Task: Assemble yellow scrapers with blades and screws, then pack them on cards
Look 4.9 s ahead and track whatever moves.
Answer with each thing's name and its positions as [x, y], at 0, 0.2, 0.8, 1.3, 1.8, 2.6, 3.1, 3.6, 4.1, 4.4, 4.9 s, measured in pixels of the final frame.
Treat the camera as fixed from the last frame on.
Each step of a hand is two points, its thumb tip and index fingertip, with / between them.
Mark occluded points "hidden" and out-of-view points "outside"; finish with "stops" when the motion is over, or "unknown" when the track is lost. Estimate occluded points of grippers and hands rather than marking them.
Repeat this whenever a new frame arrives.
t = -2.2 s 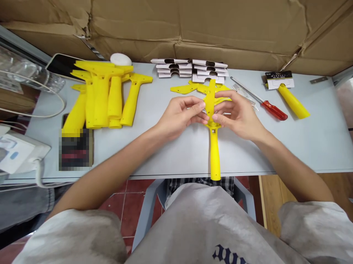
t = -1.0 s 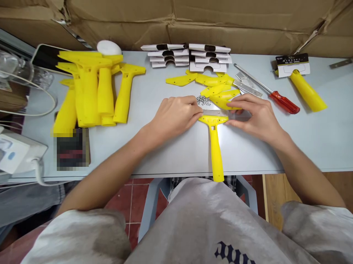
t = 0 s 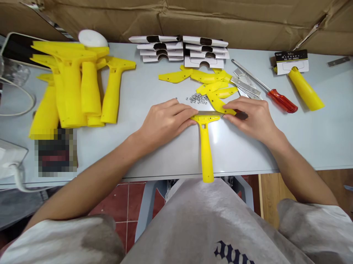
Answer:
yellow scraper handle: [206, 145] [207, 146] [209, 145] [207, 145] [206, 146] [203, 146] [208, 142] [209, 141] [211, 140] [214, 138] [216, 137]
yellow cover plate: [219, 104] [219, 107] [210, 108] [209, 110] [204, 114] [205, 117] [207, 115] [207, 114] [208, 113] [210, 112] [210, 110]
metal scraper blade: [207, 113] [204, 112] [200, 113] hidden hidden [206, 111] [207, 109] [208, 107] [209, 106] [210, 105] [211, 103]
left hand: [195, 120]/[195, 116] [195, 120]/[194, 119] [195, 118]/[195, 120] [196, 117]/[198, 120] [198, 117]/[195, 120] [195, 117]/[198, 118] [197, 116]/[199, 116] [194, 114]/[194, 104] [194, 114]/[195, 106] [195, 116]/[196, 107] [192, 112]/[194, 107]
right hand: [223, 116]/[220, 110] [226, 115]/[223, 108] [221, 114]/[218, 112] [220, 117]/[216, 111] [213, 121]/[210, 115] [213, 126]/[211, 119] [218, 122]/[215, 117] [222, 120]/[217, 112] [223, 118]/[218, 109] [225, 115]/[219, 107] [226, 113]/[223, 99]

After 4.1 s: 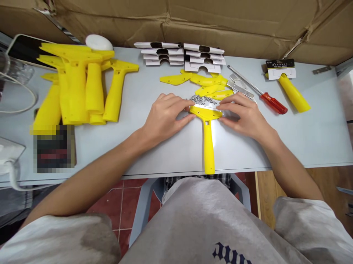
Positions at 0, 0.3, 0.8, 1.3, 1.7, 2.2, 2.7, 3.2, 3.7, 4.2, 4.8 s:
left hand: [193, 114]/[194, 106] [194, 116]/[195, 108] [191, 113]/[193, 107] [191, 113]/[193, 108] [191, 112]/[192, 108] [191, 112]/[194, 109] [182, 113]/[184, 106] [180, 111]/[180, 110] [189, 143]/[185, 121] stops
right hand: [220, 118]/[215, 110] [221, 115]/[216, 108] [223, 114]/[220, 100] [223, 114]/[218, 102] [223, 114]/[218, 102] [222, 113]/[218, 111] [230, 110]/[227, 105] [233, 132]/[229, 120] [222, 141]/[225, 117] stops

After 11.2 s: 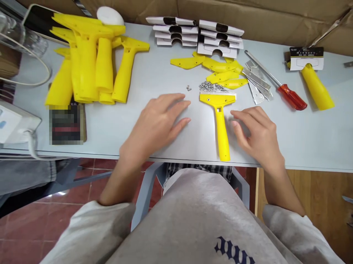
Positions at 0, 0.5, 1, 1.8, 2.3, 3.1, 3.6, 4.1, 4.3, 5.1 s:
yellow scraper handle: [221, 125] [221, 125] [221, 125] [221, 125] [221, 125] [221, 125] [221, 125] [220, 125] [214, 125] [218, 114]
yellow cover plate: [218, 100] [218, 100] [218, 100] [218, 100] [218, 100] [218, 100] [218, 100] [217, 101] [219, 105] [224, 110]
metal scraper blade: [218, 94] [218, 94] [218, 94] [218, 94] [218, 94] [218, 94] [218, 94] [217, 95] [220, 98] [228, 106]
small silver screw: hidden hidden hidden hidden hidden [231, 77] [244, 93] [251, 88] [249, 89] [254, 88]
left hand: [186, 118]/[191, 105] [194, 126]/[194, 107] [194, 126]/[192, 102] [194, 126]/[194, 102] [194, 126]/[192, 103] [193, 125]/[192, 104] [212, 124]/[214, 114] [224, 138]/[222, 133] [217, 141]/[215, 137] [213, 121]/[217, 104]
right hand: [234, 123]/[228, 114] [232, 129]/[234, 107] [232, 128]/[234, 108] unknown

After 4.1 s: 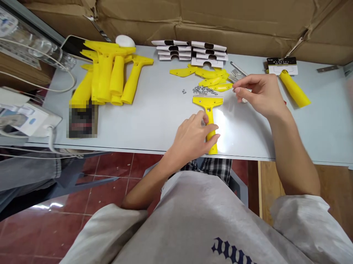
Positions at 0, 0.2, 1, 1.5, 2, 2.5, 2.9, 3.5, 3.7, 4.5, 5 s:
yellow scraper handle: [211, 122] [206, 121] [210, 113] [207, 115] [200, 119] [199, 121] stops
yellow cover plate: [208, 102] [210, 105] [216, 110] [215, 109] [209, 99] [206, 99] stops
metal scraper blade: [208, 97] [211, 99] [220, 107] [219, 105] [211, 91] [206, 91] stops
small silver screw: [200, 101] [203, 101] hidden hidden [203, 94] [199, 95] [200, 97] stops
small silver screw: [234, 89] [233, 89] [236, 88] [234, 89] [226, 95] [218, 103] [217, 105] stops
left hand: [215, 133]/[214, 130] [209, 136]/[208, 133] [205, 119]/[209, 105] [201, 119]/[209, 103] [205, 123]/[204, 118] [207, 127]/[206, 119] stops
right hand: [227, 92]/[232, 90] [227, 93]/[231, 91] [229, 90]/[235, 87] [228, 91]/[232, 88] [221, 99]/[226, 94] [215, 107]/[217, 101] [218, 108]/[215, 104] [222, 109]/[212, 102] [220, 109]/[213, 100] [218, 110]/[213, 100] [217, 110]/[212, 100]

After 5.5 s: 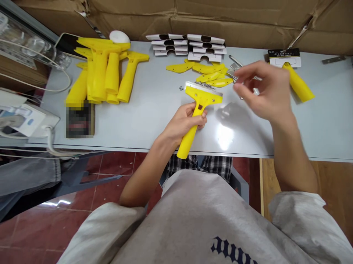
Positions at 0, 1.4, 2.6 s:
red-handled screwdriver: [260, 83] hidden [205, 79]

